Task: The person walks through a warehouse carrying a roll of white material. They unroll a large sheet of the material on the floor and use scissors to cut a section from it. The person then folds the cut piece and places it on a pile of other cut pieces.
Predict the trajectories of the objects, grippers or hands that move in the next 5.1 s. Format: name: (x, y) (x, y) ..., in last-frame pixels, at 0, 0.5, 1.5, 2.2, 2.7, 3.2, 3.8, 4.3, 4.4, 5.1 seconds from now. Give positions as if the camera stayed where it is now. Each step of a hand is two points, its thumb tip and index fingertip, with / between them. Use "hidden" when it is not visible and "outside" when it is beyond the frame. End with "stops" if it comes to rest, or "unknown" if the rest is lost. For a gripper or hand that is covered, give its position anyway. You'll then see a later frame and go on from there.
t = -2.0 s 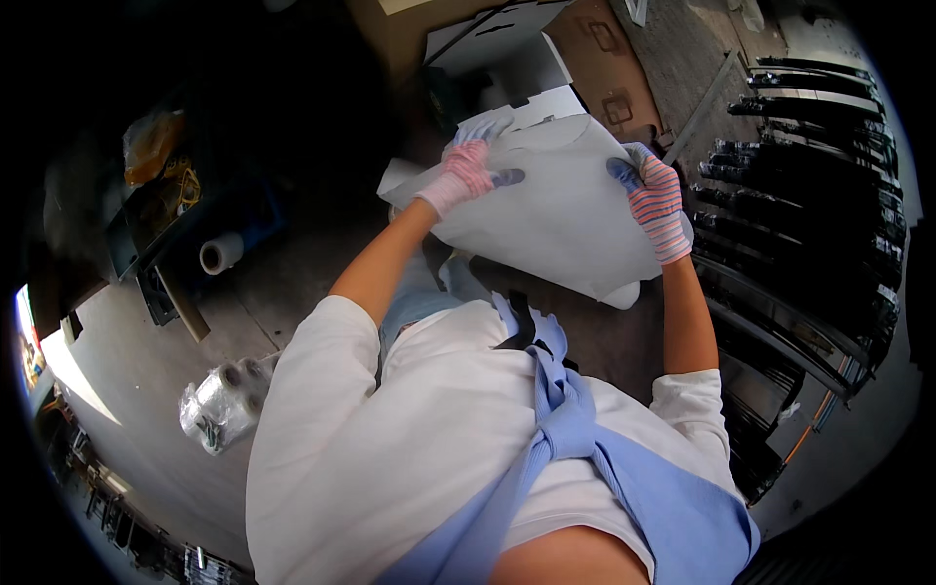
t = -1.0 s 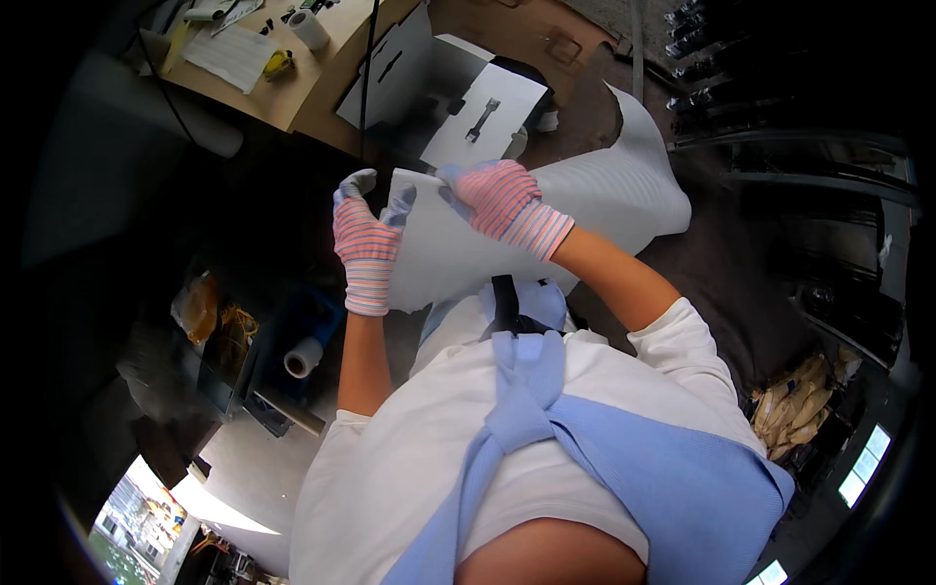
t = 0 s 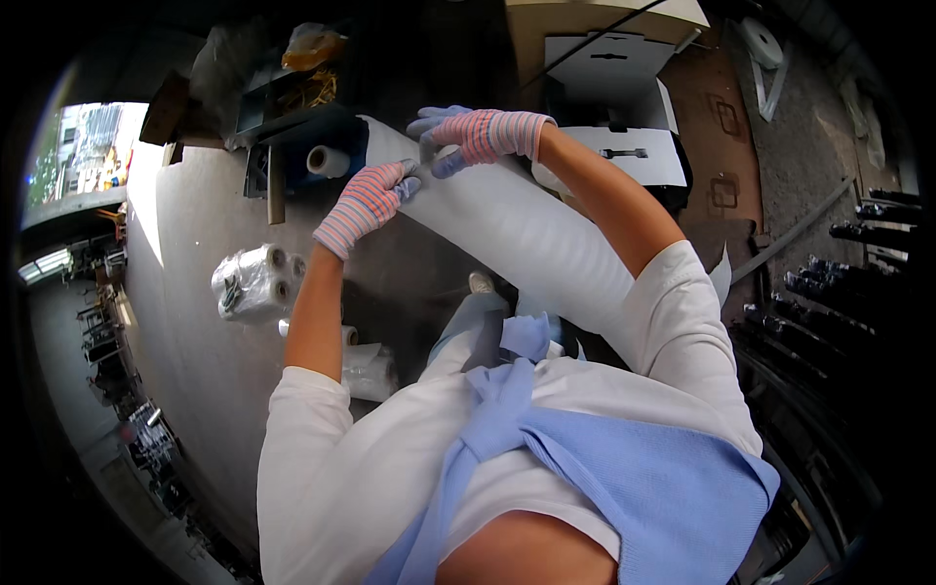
roll of white foam sheeting: (519, 241) (471, 263) (464, 294) (489, 299) (486, 289) (487, 321) (503, 299) (511, 324) (501, 326) (482, 347)
left hand: (412, 184)/(417, 169) (355, 194)/(355, 189) (351, 177)/(367, 189) (382, 231)/(395, 217) (376, 203)/(379, 194) (404, 266)/(407, 243) (391, 252)/(393, 245) (400, 283)/(407, 273) (395, 287)/(403, 277) (382, 296)/(401, 293)
right hand: (439, 175)/(424, 153) (370, 187)/(370, 180) (386, 165)/(372, 164) (420, 207)/(417, 207) (403, 190)/(396, 191) (443, 254)/(427, 247) (421, 229)/(413, 226) (415, 246)/(406, 238) (409, 264)/(400, 254) (421, 272)/(408, 265)

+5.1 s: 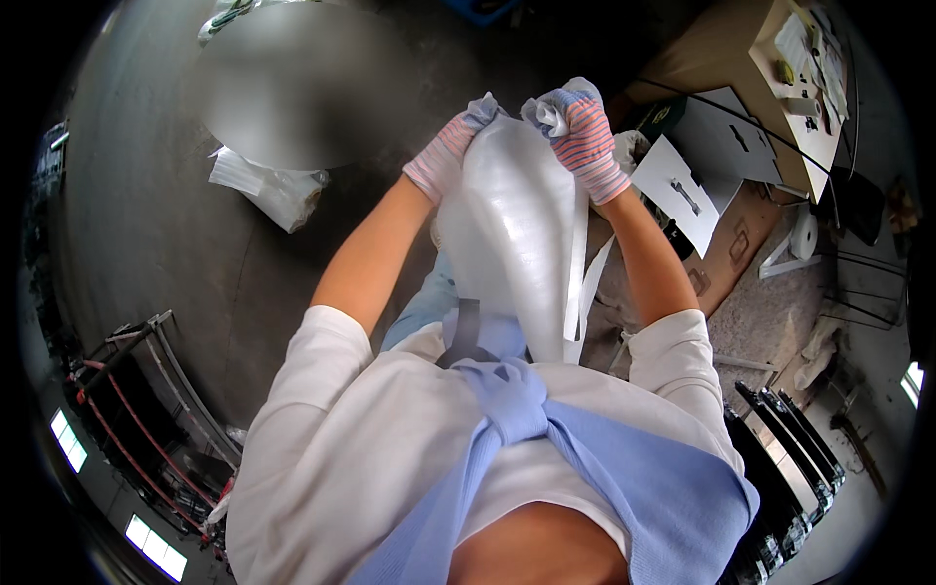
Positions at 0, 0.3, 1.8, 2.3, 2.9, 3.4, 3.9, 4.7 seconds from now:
roll of white foam sheeting: (541, 241) (554, 246) (557, 274) (555, 248) (552, 244) (555, 267) (558, 262) (563, 253)
small torn white foam scrap: hidden hidden hidden hidden hidden hidden (469, 240) (422, 232)
left hand: (491, 103)/(510, 120) (500, 165)/(515, 161) (518, 182)/(520, 181) (506, 181)/(509, 192) (501, 140)/(510, 141) (507, 187)/(514, 187) (488, 205)/(494, 187) (406, 187)/(431, 174)
right hand: (541, 122)/(539, 105) (548, 194)/(545, 174) (552, 186)/(541, 174) (547, 194)/(545, 173) (546, 175)/(538, 159) (527, 195)/(530, 185) (523, 213)/(527, 198) (520, 216)/(522, 206)

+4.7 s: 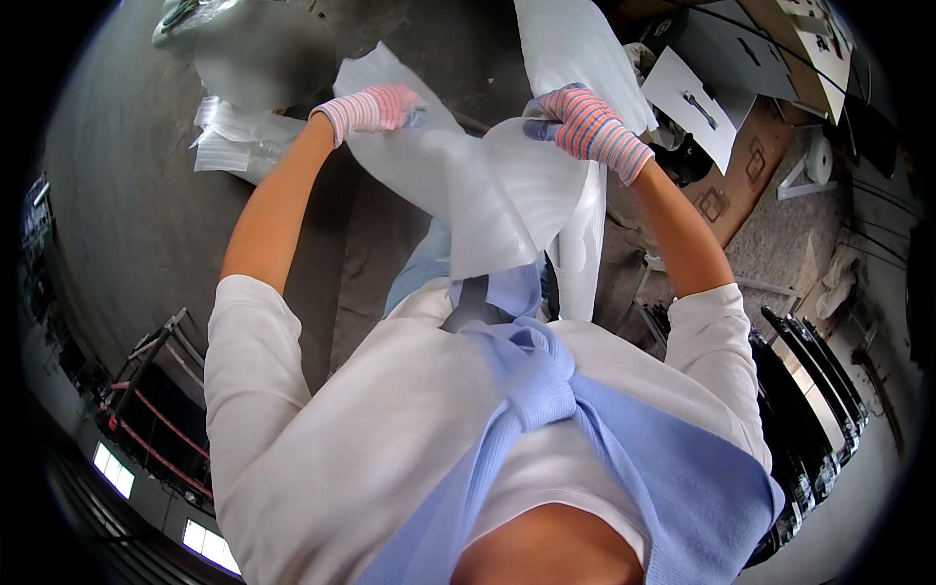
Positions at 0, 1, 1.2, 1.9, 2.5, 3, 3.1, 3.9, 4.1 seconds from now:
roll of white foam sheeting: (582, 168) (573, 160) (572, 159) (584, 156) (589, 155) (580, 125) (576, 120) (542, 87) (545, 86)
small torn white foam scrap: (417, 161) (396, 225) (387, 222) (288, 176) (411, 82) stops
large torn white foam sheet: hidden hidden hidden hidden (480, 161) (427, 166) (423, 164) (423, 160) (403, 161)
left hand: (394, 119)/(420, 102) (402, 183)/(420, 171) (398, 193)/(408, 178) (388, 112)/(367, 89) (385, 177)/(377, 184) (310, 135)/(306, 128) (304, 136)/(301, 129) (417, 63)/(408, 55) (428, 55)/(425, 55)
right hand: (528, 130)/(529, 120) (494, 220)/(491, 196) (501, 208)/(507, 191) (471, 217)/(466, 216) (388, 259)/(380, 249) (536, 124)/(527, 104) (522, 87)/(506, 61) (441, 54)/(439, 50) (450, 51)/(445, 50)

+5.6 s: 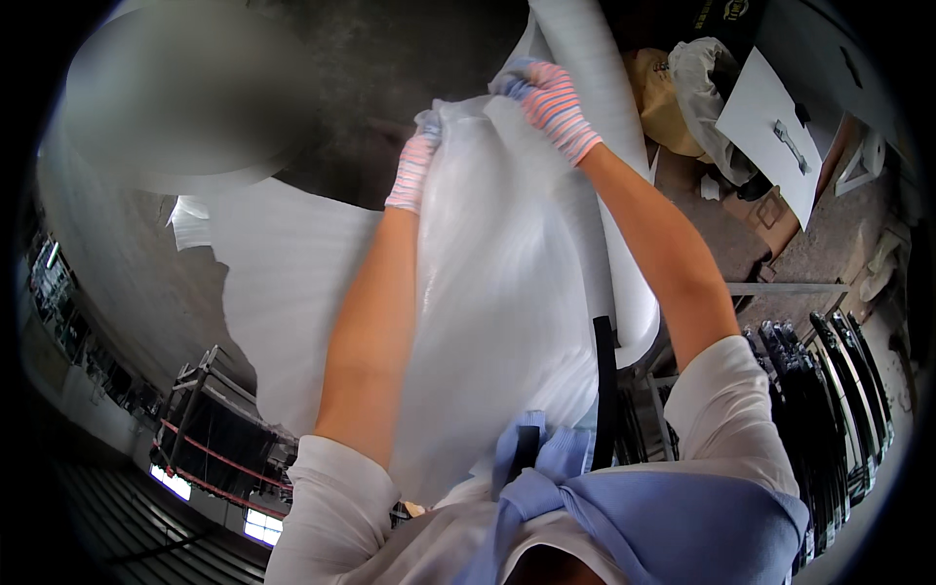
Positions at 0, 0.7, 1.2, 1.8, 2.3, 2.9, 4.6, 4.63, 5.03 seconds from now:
roll of white foam sheeting: (614, 139) (612, 146) (611, 144) (614, 159) (612, 159) (608, 157) (614, 159) stops
large torn white foam sheet: (431, 292) (410, 309) (432, 319) (423, 326) (439, 334) (436, 342) (461, 342) (461, 341) (448, 339)
left hand: (446, 111)/(459, 113) (463, 138)/(448, 128) (460, 115)/(473, 127) (485, 178)/(475, 169) (470, 174)/(463, 181) (463, 190)/(454, 179) (478, 194)/(474, 196) (478, 193)/(474, 193) (495, 179)/(481, 163)
right hand: (501, 91)/(493, 91) (493, 128)/(484, 131) (481, 120)/(474, 117) (513, 158)/(500, 156) (517, 163)/(505, 161) (517, 166)/(506, 161) (527, 186)/(510, 170) (526, 184)/(506, 166) (514, 176)/(507, 173)

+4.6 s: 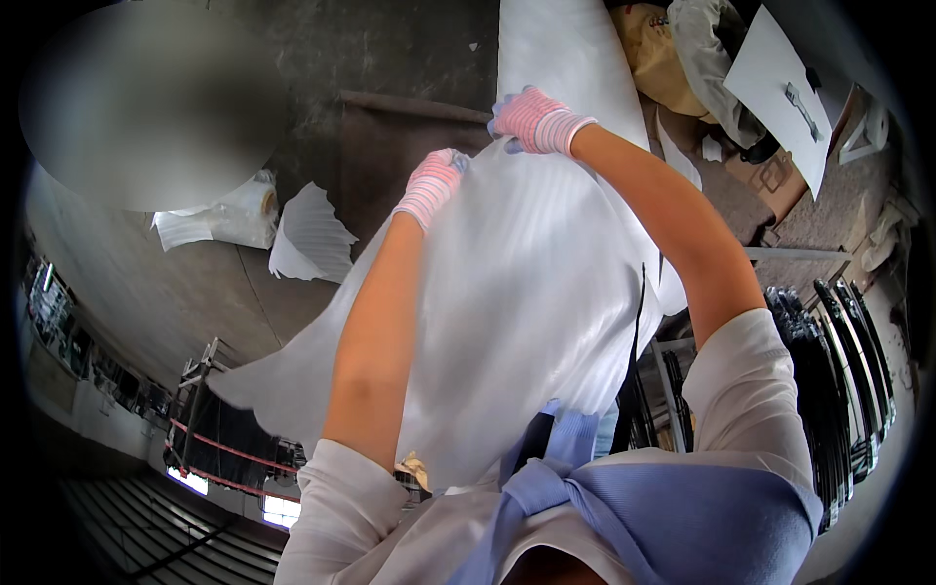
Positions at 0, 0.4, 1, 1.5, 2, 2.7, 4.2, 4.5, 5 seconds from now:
large torn white foam sheet: (453, 322) (438, 322) (425, 316) (435, 316) (445, 319) (437, 319) (448, 315) (444, 328) (463, 338)
left hand: (461, 160)/(456, 161) (477, 144)/(460, 127) (470, 136)/(475, 142) (511, 157)/(504, 164) (498, 159)/(499, 161) (508, 186)/(499, 176) (535, 210)/(519, 186) (537, 217)/(530, 209) (540, 215)/(539, 209)
right hand: (513, 146)/(490, 128) (499, 139)/(491, 136) (490, 130)/(486, 126) (515, 149)/(512, 144) (515, 158)/(516, 150) (526, 168)/(526, 161) (564, 172)/(560, 175) (553, 191)/(550, 193) (554, 196)/(554, 196)

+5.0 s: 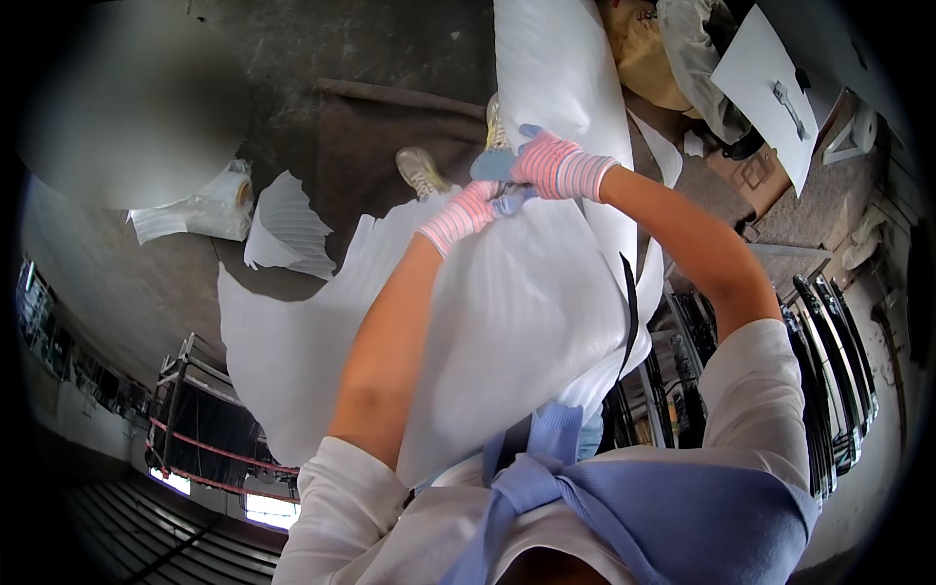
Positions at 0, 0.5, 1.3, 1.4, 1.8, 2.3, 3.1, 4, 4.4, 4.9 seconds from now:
roll of white foam sheeting: (597, 120) (600, 124) (609, 133) (599, 130) (592, 134) (592, 134) (576, 148) (581, 139) stops
large torn white foam sheet: (439, 329) (438, 328) (448, 336) (443, 340) (447, 263) (426, 255) (429, 264) (418, 267) (421, 283) (422, 279)
left hand: (520, 204)/(519, 198) (498, 222)/(489, 221) (454, 229)/(421, 194) (515, 251)/(472, 211) (512, 350)/(480, 288) (496, 268)/(467, 251) (474, 230)/(476, 227) (487, 251)/(467, 253) (476, 250)/(468, 259) (464, 257)/(454, 265)
right hand: (535, 185)/(534, 186) (561, 186)/(555, 189) (599, 181)/(596, 181) (580, 172)/(570, 164) (554, 305)/(559, 281) (525, 210)/(507, 193) (501, 235)/(500, 230) (517, 237)/(507, 232) (522, 246)/(513, 238) (558, 291)/(544, 265)

